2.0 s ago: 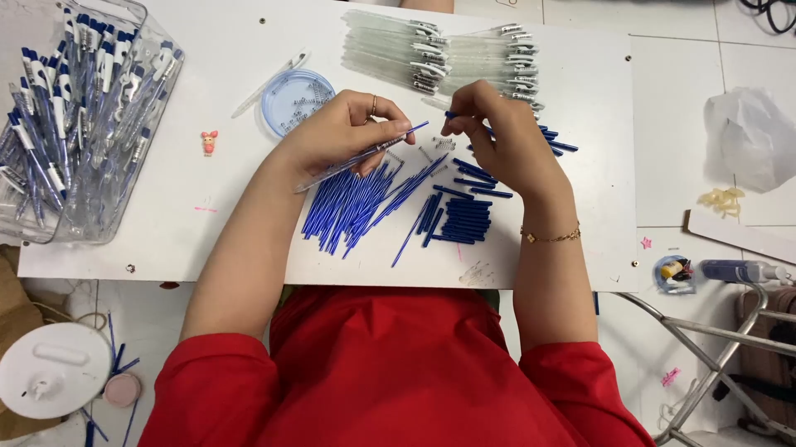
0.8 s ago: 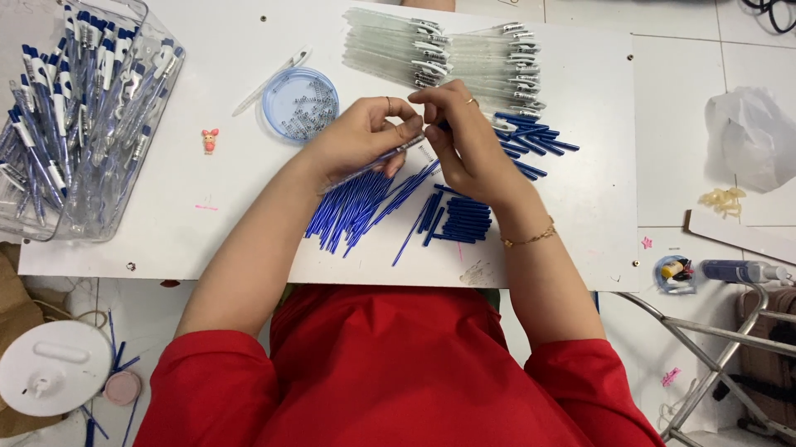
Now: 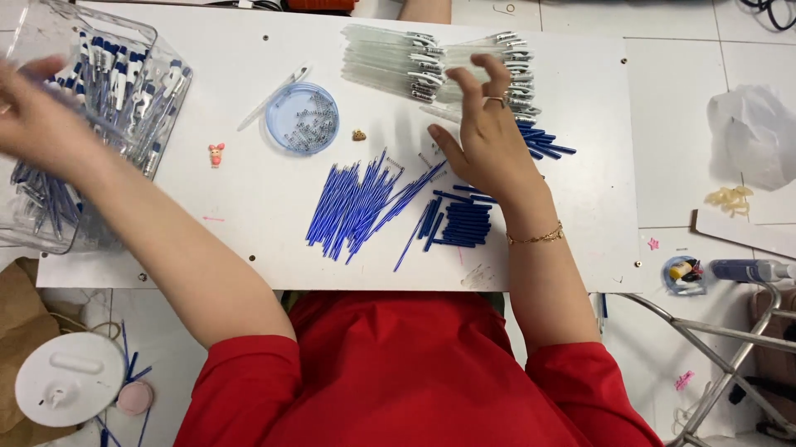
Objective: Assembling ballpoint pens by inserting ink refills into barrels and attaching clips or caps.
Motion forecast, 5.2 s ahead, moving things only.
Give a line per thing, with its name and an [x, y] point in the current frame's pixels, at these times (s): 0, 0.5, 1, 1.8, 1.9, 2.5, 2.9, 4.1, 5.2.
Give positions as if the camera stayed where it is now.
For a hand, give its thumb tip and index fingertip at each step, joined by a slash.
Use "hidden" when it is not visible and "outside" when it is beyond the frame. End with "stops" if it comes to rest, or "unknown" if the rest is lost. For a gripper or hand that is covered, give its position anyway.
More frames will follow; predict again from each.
clear pen barrel with white clip: [274, 98] [274, 98] [275, 96] [276, 94] [276, 92] [303, 76] [380, 121] [377, 122] [368, 113]
thin blue ink refill: hidden hidden [407, 196] [452, 123] [451, 109] [419, 138] [470, 98] [484, 97] [382, 108]
left hand: [4, 64]/[0, 52] [41, 96]/[20, 67] [294, 78]/[275, 66] [286, 96]/[272, 91] [282, 94]/[269, 88] [328, 94]/[325, 76] [401, 123]/[404, 109] [398, 125]/[404, 113] [388, 113]/[393, 101]
right hand: [441, 121]/[454, 70] [446, 133]/[444, 130] [403, 217]/[396, 192] [434, 130]/[438, 124] [458, 114]/[453, 111] [408, 141]/[414, 142] [434, 103]/[438, 106] [514, 70]/[459, 99] [497, 103]/[488, 104]

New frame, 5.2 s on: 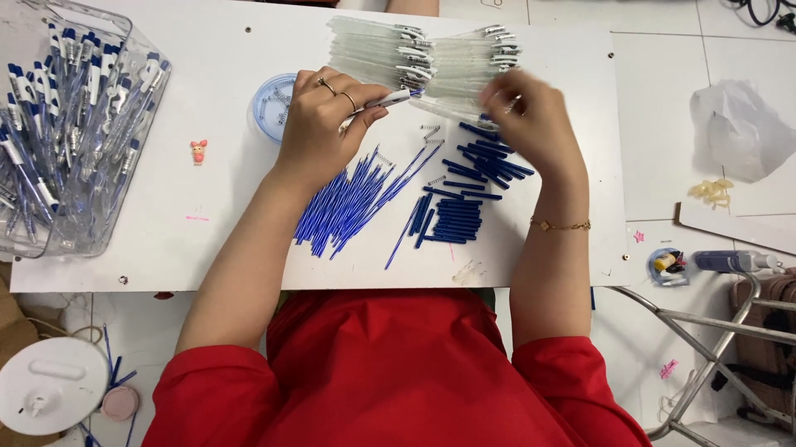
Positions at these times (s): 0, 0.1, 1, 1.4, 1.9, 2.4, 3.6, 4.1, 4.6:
clear pen barrel with white clip: [363, 108] [363, 108] [333, 99] [333, 102] [331, 103] [337, 105] [339, 107] [360, 107] [364, 116]
thin blue ink refill: [377, 102] [377, 102] [374, 111] [373, 114] [369, 112] [378, 113] [383, 117] hidden hidden
dark blue pen plunger cap: hidden hidden hidden hidden [466, 142] [433, 120] [425, 124] [423, 114] [423, 128]
left hand: [383, 107]/[388, 94] [382, 106]/[387, 95] [354, 113]/[371, 99] [385, 115]/[376, 104] [383, 110]/[373, 102] [392, 111]/[381, 104] [396, 113]/[383, 106] [387, 115]/[391, 98] [392, 120]/[410, 109]
right hand: [494, 97]/[485, 98] [469, 138]/[470, 125] [477, 122]/[473, 125] [469, 113]/[464, 108] [467, 154]/[464, 141] [432, 129]/[429, 118] [418, 128]/[416, 117] [420, 119]/[416, 109] [432, 116]/[424, 72]

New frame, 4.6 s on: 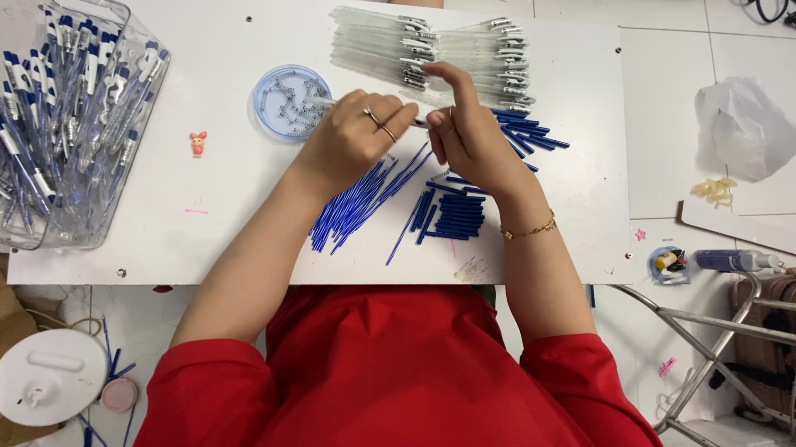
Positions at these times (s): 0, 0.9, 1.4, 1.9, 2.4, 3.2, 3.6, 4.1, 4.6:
left hand: [393, 116]/[412, 105] [32, 60]/[13, 35] [319, 82]/[317, 58] [371, 157]/[362, 142] [374, 137]/[368, 128] [376, 113]/[384, 103] [375, 118]/[385, 105] [379, 120]/[386, 111] [377, 110]/[385, 84]
right hand: [434, 112]/[426, 67] [471, 78]/[475, 65] [440, 127]/[441, 118] [454, 110]/[450, 108] [438, 103]/[438, 106] [419, 115]/[413, 108] [420, 117]/[414, 110] [418, 114]/[411, 113] [414, 108]/[417, 79]

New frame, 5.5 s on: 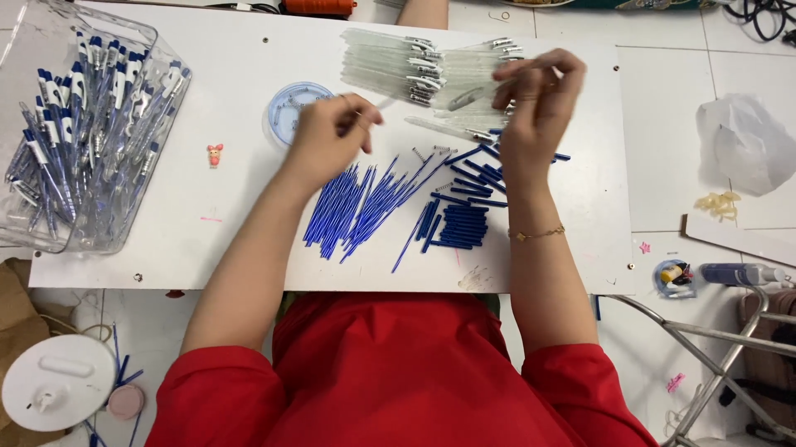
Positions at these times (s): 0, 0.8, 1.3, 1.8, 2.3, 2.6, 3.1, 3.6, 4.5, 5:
clear pen barrel with white clip: [495, 87] [447, 106] [430, 95] [314, 67] [306, 72] [319, 75] [310, 70] [312, 72] [375, 93] [444, 99]
thin blue ink refill: [363, 115] [385, 141] [357, 121] [330, 102] [336, 101] [354, 106] [353, 103] [355, 104] [378, 97] [445, 107]
dark blue pen plunger cap: [465, 155] [465, 155] [465, 155] [463, 156] [451, 140] [419, 138] [413, 134] [415, 134] [442, 151] [456, 159]
left hand: [372, 118]/[378, 120] [398, 121]/[404, 126] [397, 125]/[405, 139] [327, 93]/[330, 79] [334, 90]/[332, 88] [355, 97]/[352, 90] [351, 91]/[350, 90] [353, 94]/[352, 88] [415, 121]/[414, 127] [453, 148]/[457, 148]
right hand: [523, 69]/[525, 63] [479, 88]/[479, 82] [444, 103]/[448, 85] [454, 175]/[447, 158] [440, 146]/[439, 142] [405, 144]/[405, 135] [399, 145]/[399, 127] [400, 140]/[399, 125] [424, 103]/[422, 91] [531, 98]/[489, 83]

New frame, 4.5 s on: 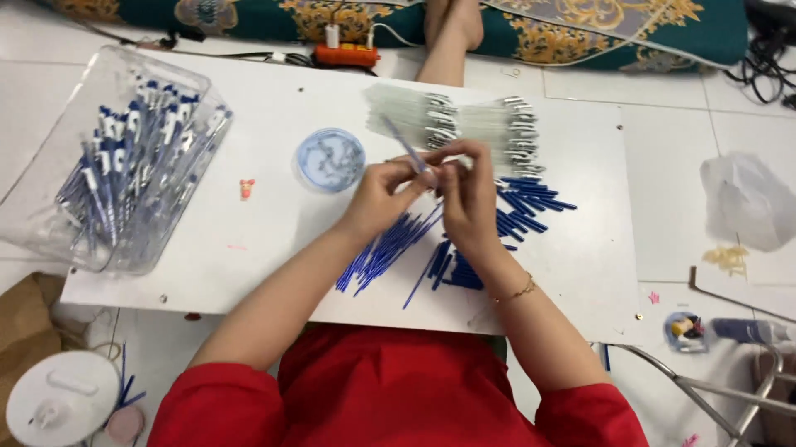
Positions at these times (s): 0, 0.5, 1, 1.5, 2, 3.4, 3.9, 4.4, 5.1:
clear pen barrel with white clip: [408, 149] [467, 158] [55, 86] hidden hidden hidden hidden hidden hidden
clear pen barrel with white clip: [466, 181] [466, 181] [466, 181] [466, 181] [466, 181] hidden [491, 162] [489, 167] [526, 170]
thin blue ink refill: [410, 153] [468, 164] [55, 86] hidden hidden hidden hidden hidden hidden
left hand: [441, 176]/[439, 180] [472, 200]/[476, 201] [95, 128]/[84, 147] [188, 108]/[194, 106] [415, 215]/[405, 202] [412, 153]/[424, 160] [434, 172]/[440, 178] [435, 174]/[441, 179] [438, 177]/[445, 181]
right hand: [452, 162]/[451, 151] [546, 164]/[509, 148] [511, 153]/[510, 150] [496, 155]/[494, 153] [479, 183]/[474, 175] [449, 192]/[447, 186] [459, 161]/[458, 165] [459, 164]/[458, 168] [543, 146]/[497, 140]

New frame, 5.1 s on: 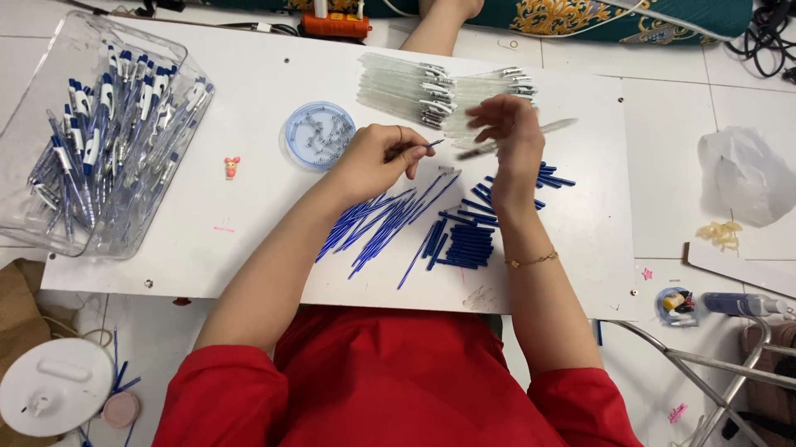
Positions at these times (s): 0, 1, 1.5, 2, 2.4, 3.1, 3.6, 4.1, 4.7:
clear pen barrel with white clip: [516, 138] [479, 140] [369, 71] [314, 66] [330, 63] [329, 61] [327, 60] [360, 86] [356, 96]
thin blue ink refill: [408, 150] [418, 156] [374, 127] [353, 104] [371, 103] [373, 106] [371, 106] [382, 107] [361, 99]
dark blue pen plunger cap: hidden [430, 239] [430, 239] [427, 232] [423, 154] [417, 150] [418, 147] [420, 137] [417, 123]
thin blue ink refill: [417, 256] [417, 256] [417, 256] [412, 247] [411, 232] stops
left hand: [423, 149]/[431, 152] [428, 145]/[438, 158] [375, 109]/[386, 103] [351, 94]/[348, 87] [370, 98]/[369, 88] [373, 99]/[374, 87] [372, 98]/[370, 85] [403, 112]/[400, 109] [413, 109]/[412, 113]
right hand: [534, 110]/[484, 106] [486, 113]/[442, 145] [440, 224]/[433, 204] [440, 231]/[430, 223] [420, 164]/[426, 156] [416, 159]/[420, 153] [416, 156]/[422, 151] [425, 144]/[426, 137] [418, 144]/[442, 94]

